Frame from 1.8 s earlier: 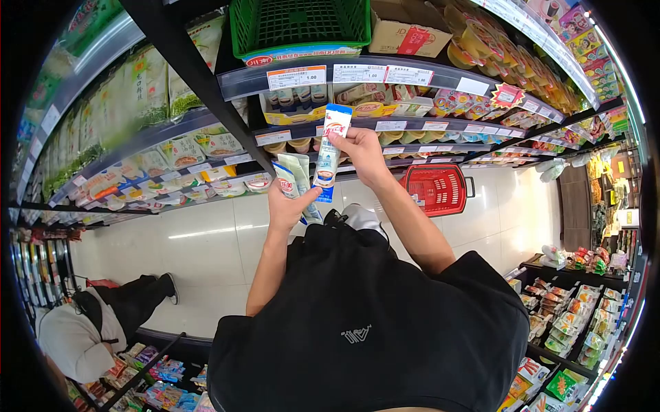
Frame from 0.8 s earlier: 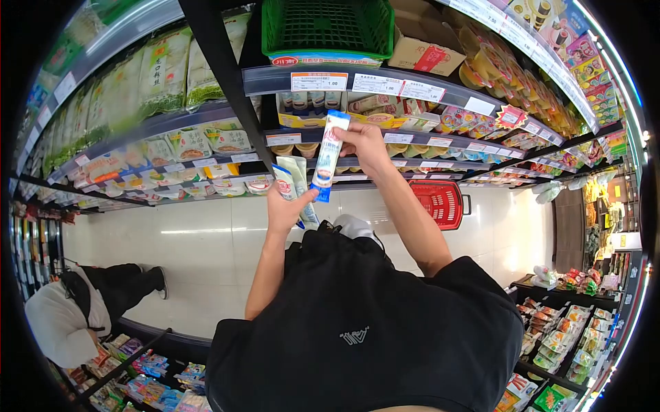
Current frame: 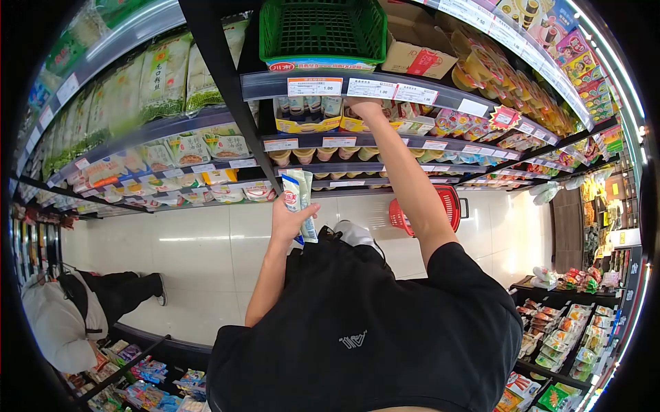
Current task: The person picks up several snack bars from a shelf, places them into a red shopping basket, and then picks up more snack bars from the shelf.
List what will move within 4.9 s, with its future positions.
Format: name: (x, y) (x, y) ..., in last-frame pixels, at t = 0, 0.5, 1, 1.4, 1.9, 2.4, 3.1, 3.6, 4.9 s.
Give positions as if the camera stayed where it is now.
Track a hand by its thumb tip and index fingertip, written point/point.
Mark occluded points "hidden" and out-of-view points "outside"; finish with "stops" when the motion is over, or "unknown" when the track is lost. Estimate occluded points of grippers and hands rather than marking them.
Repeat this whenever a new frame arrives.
blue and white stick packet: (306, 201) (302, 200) (308, 196) (317, 177) (321, 176) (330, 166) (325, 175) (340, 166) (334, 103)
blue and white stick packet: hidden hidden hidden (296, 183) (293, 185) (300, 184) (301, 183) (300, 184) (278, 181)
blue and white stick packet: (294, 205) (291, 204) (297, 198) (290, 198) (287, 198) (291, 197) (288, 197) (293, 194) (273, 190)
left hand: (317, 205)/(307, 199) (315, 205)/(305, 199) (320, 198)/(312, 185) (314, 199)/(304, 183) (309, 196)/(302, 185) (317, 204)/(307, 190) (313, 196)/(301, 182) (318, 192)/(307, 182) (288, 179)/(285, 182)
right hand: (342, 84)/(350, 71) (340, 115)/(347, 112) (310, 186)/(315, 183) (325, 163)/(326, 163) (324, 173)/(323, 167) (334, 171)/(327, 160) (321, 179)/(317, 180) (339, 164)/(335, 165) (376, 97)/(372, 92)

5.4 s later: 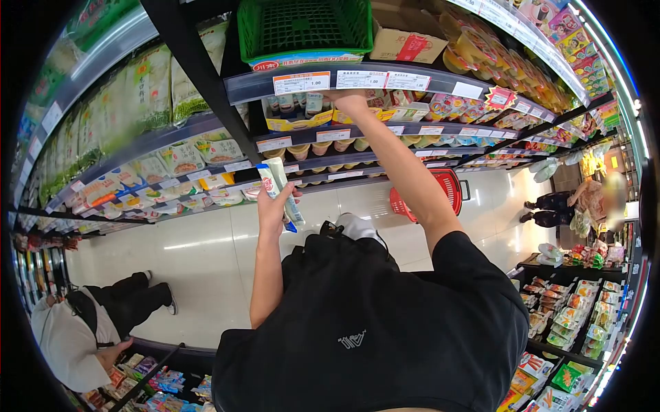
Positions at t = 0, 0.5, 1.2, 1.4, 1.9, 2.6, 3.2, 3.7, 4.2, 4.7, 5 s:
blue and white stick packet: (283, 185) (289, 181) (330, 171) (345, 154) (369, 126) (389, 132) (394, 138) (368, 145) (334, 144) (333, 159) (332, 154)
blue and white stick packet: (274, 195) (279, 190) (315, 172) (324, 163) (337, 137) (364, 134) (370, 138) (351, 147) (312, 172) (292, 186) (287, 185)
left hand: (291, 184)/(288, 183) (297, 183)/(293, 180) (336, 177)/(330, 167) (344, 166)/(339, 161) (357, 145)/(346, 143) (378, 144)/(380, 140) (383, 148)/(386, 140) (368, 153)/(374, 149) (331, 170)/(329, 166) (308, 174)/(309, 171) (303, 176)/(305, 174)
right hand: (317, 87)/(323, 79) (327, 93)/(330, 82) (338, 157)/(338, 158) (359, 141)/(357, 144) (382, 114)/(376, 114) (395, 135)/(386, 130) (396, 142)/(391, 139) (373, 145)/(378, 146) (340, 142)/(340, 144) (347, 147)/(340, 151) (343, 145)/(335, 148)

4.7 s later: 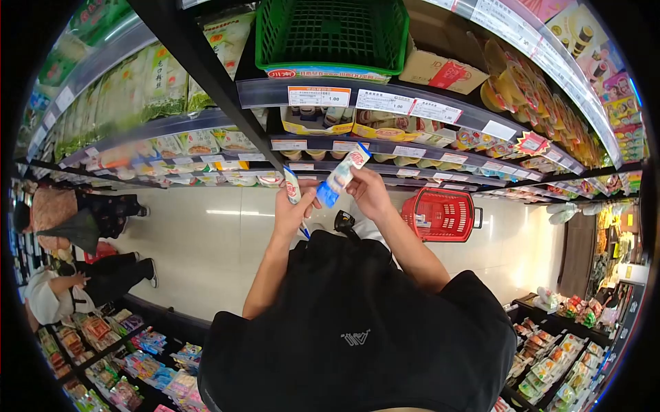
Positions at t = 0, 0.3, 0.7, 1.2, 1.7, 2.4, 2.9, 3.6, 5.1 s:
blue and white stick packet: (343, 175) (343, 171) (333, 176) (342, 174) (325, 188) (315, 199) (316, 200) (319, 196) (322, 204)
left hand: (313, 188)/(316, 184) (308, 190)/(311, 187) (322, 197)/(320, 192) (315, 189)/(313, 181) (320, 208)/(317, 198) (313, 212)/(309, 202) (315, 203)/(312, 195) (318, 200)/(313, 191) (322, 200)/(318, 191)
right hand: (360, 165)/(352, 167) (356, 164)/(347, 165) (340, 171)/(333, 170) (340, 182)/(336, 173) (327, 188)/(327, 183) (320, 182)/(320, 184) (324, 179)/(323, 180) (329, 172)/(331, 176) (326, 185)/(325, 183)

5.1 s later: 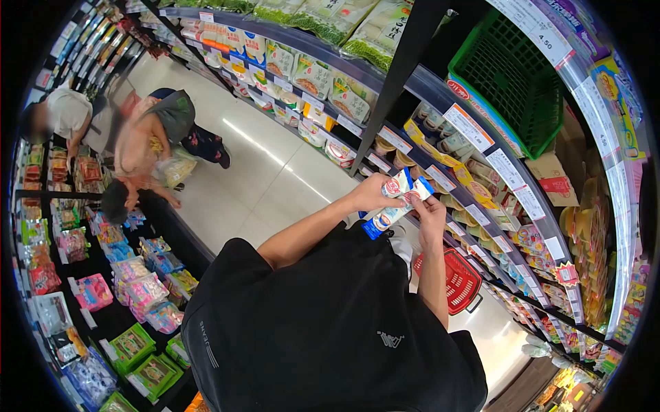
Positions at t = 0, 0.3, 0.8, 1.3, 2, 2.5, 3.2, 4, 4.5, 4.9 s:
blue and white stick packet: (398, 209) (397, 209) (394, 209) (415, 198) (460, 156) (458, 149) (466, 156) hidden hidden hidden
blue and white stick packet: (390, 191) (389, 191) (387, 186) (388, 189) (377, 181) (381, 185) (381, 185) (408, 187) (411, 197) (413, 195)
left hand: (402, 206)/(401, 196) (403, 208)/(401, 197) (399, 201)/(398, 192) (401, 207)/(400, 198) (395, 187)/(391, 183) (383, 185)/(387, 174) (384, 188)/(386, 177) (393, 202)/(392, 202) (400, 199)/(390, 203) (399, 197)/(388, 199)
right hand: (414, 197)/(412, 194) (413, 197)/(410, 194) (408, 197)/(406, 195) (431, 190)/(428, 187) (483, 164)/(484, 160) (485, 144)/(493, 140) (471, 139)/(481, 134) (424, 180)/(421, 175) (417, 192)/(413, 188) (417, 193)/(415, 187)

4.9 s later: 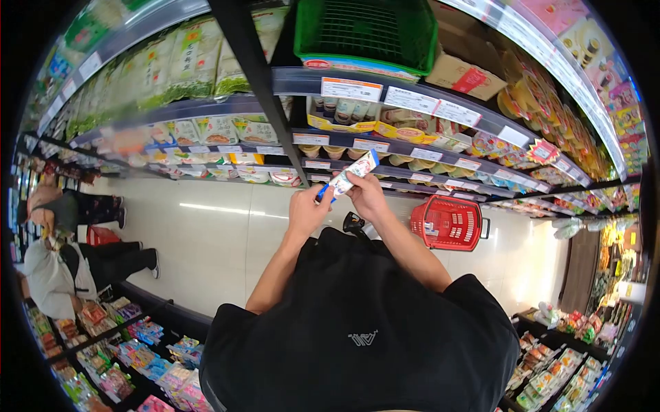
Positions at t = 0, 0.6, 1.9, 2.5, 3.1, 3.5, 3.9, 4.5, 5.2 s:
blue and white stick packet: (346, 178) (340, 178) (334, 181) (368, 128) (348, 109) (345, 110) hidden hidden hidden
left hand: (333, 187)/(327, 195) (329, 195)/(328, 198) (331, 193)/(334, 191) (326, 186)/(332, 180) (332, 192)/(335, 187) (330, 197)/(334, 192) (333, 203)/(334, 206) (309, 249)/(307, 253) (424, 270)/(420, 269)
right hand: (350, 174)/(345, 169) (350, 164)/(345, 159) (343, 167)/(340, 166) (382, 126)/(378, 125) (354, 100)/(363, 89) (333, 93)/(338, 82) (354, 151)/(356, 146) (408, 263)/(411, 267) (441, 307)/(436, 307)

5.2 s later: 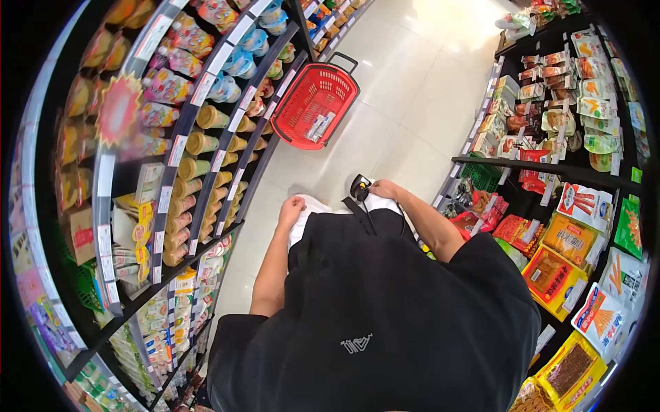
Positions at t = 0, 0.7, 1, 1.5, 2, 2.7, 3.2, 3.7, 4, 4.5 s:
bunch of blue and white packets: (320, 127) (320, 127) (320, 127) (320, 127) (323, 126) (327, 125) (322, 105) (357, 40) (357, 34) (259, 168)
blue and white stick packet: hidden hidden hidden hidden hidden hidden hidden (368, 43) (368, 38) (278, 119)
left hand: (303, 201)/(303, 201) (298, 150)/(298, 153) (315, 126)/(313, 131) (321, 135)/(311, 132) (323, 131)/(310, 129) (328, 132)/(324, 130) (325, 112)/(323, 110) (362, 56)/(354, 47) (375, 54)/(354, 44) (277, 152)/(273, 151)
right hand: (368, 191)/(371, 191) (358, 163)/(366, 169) (358, 174)/(364, 177) (352, 177)/(358, 181) (350, 174)/(354, 178) (349, 178)/(354, 182) (355, 145)/(359, 149) (364, 46)/(364, 48) (363, 39)/(363, 36) (274, 117)/(258, 105)

